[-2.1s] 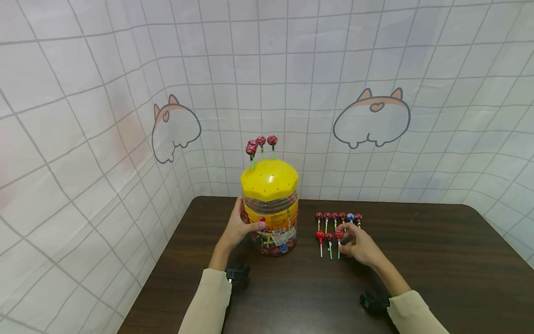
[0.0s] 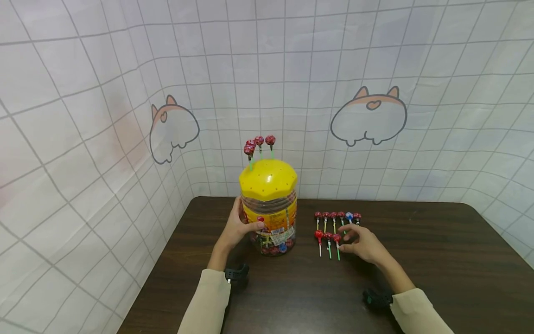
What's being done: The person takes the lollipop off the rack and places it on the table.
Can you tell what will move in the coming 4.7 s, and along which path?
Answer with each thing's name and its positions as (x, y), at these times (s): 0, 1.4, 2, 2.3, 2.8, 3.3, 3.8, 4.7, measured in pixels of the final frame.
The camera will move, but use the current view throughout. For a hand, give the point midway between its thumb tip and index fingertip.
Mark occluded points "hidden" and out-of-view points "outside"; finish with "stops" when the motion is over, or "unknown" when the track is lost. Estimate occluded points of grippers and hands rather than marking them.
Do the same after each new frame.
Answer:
dark red lollipop with green stick: (270, 146) (270, 146) (271, 146) (275, 137) (289, 145) (303, 162) (322, 183) (347, 227)
right hand: (335, 235) (282, 152) (271, 144) (273, 135) (286, 143) (299, 160) (318, 181) (342, 223)

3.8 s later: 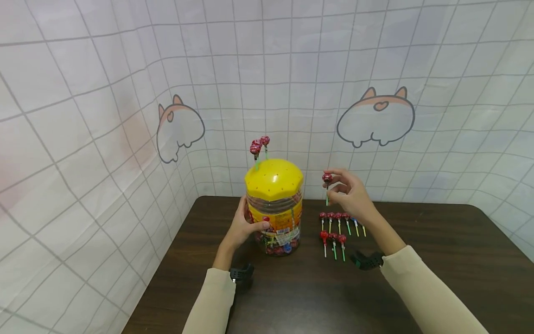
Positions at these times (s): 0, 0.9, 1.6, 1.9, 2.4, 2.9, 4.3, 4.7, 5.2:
dark red lollipop with green stick: (327, 184) (352, 229) (351, 242) (351, 242) (352, 242) (351, 244) hidden hidden hidden
right hand: (323, 181) (347, 224) (344, 235) (345, 235) (345, 237) (345, 239) (273, 159) (257, 154) (256, 150)

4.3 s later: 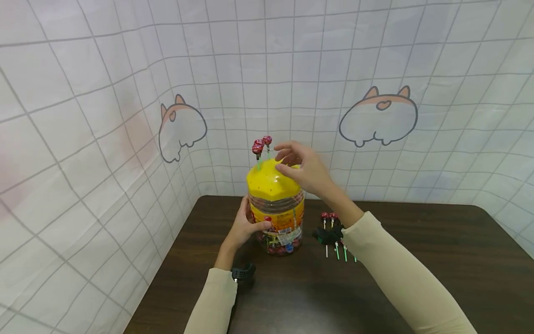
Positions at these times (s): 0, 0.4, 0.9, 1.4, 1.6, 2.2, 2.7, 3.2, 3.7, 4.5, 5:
dark red lollipop with green stick: (258, 156) (257, 155) (260, 152) (269, 154) (276, 161) (312, 183) (337, 202) (353, 219) (361, 231) (363, 242) (364, 242)
right hand: (275, 158) (259, 154) (258, 150) (267, 151) (273, 158) (307, 180) (330, 199) (348, 214) (355, 226) (356, 237) (357, 238)

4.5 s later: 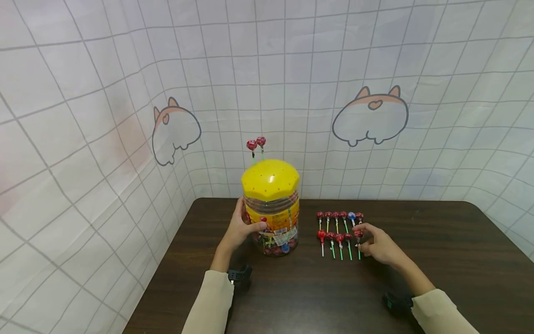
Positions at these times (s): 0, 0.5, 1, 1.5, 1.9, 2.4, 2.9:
right hand: (352, 236) (352, 237) (352, 238) (354, 240) (353, 239) (349, 217) (301, 172)

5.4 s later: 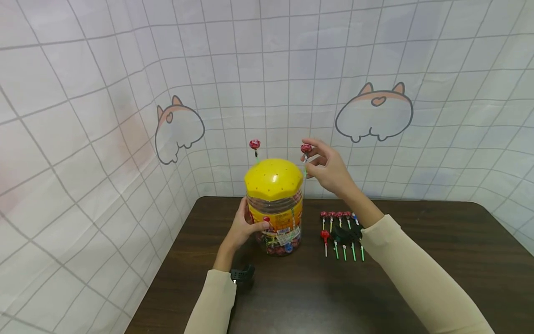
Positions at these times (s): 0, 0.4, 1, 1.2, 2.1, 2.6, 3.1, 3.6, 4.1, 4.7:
red lollipop with green stick: (306, 155) (318, 165) (342, 184) (348, 190) (370, 225) (371, 238) stops
right hand: (302, 153) (312, 163) (336, 180) (342, 185) (364, 219) (364, 233) (365, 235) (365, 235) (365, 237) (365, 231)

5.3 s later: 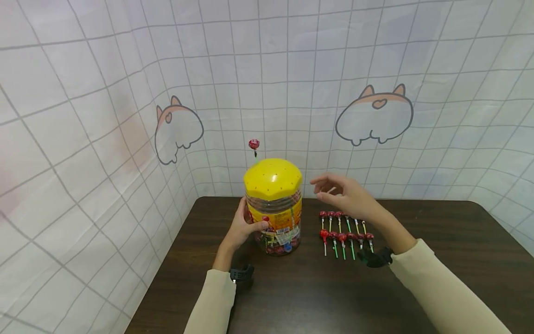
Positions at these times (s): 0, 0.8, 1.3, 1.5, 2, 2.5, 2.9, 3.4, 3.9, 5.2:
red lollipop with green stick: (255, 150) (255, 150) (260, 142) (263, 138) (277, 147) (297, 161) (318, 177) (355, 201) (372, 216) (375, 226)
right hand: (311, 189) (256, 150) (258, 141) (262, 137) (275, 146) (293, 159) (313, 174) (347, 197) (364, 212) (367, 221)

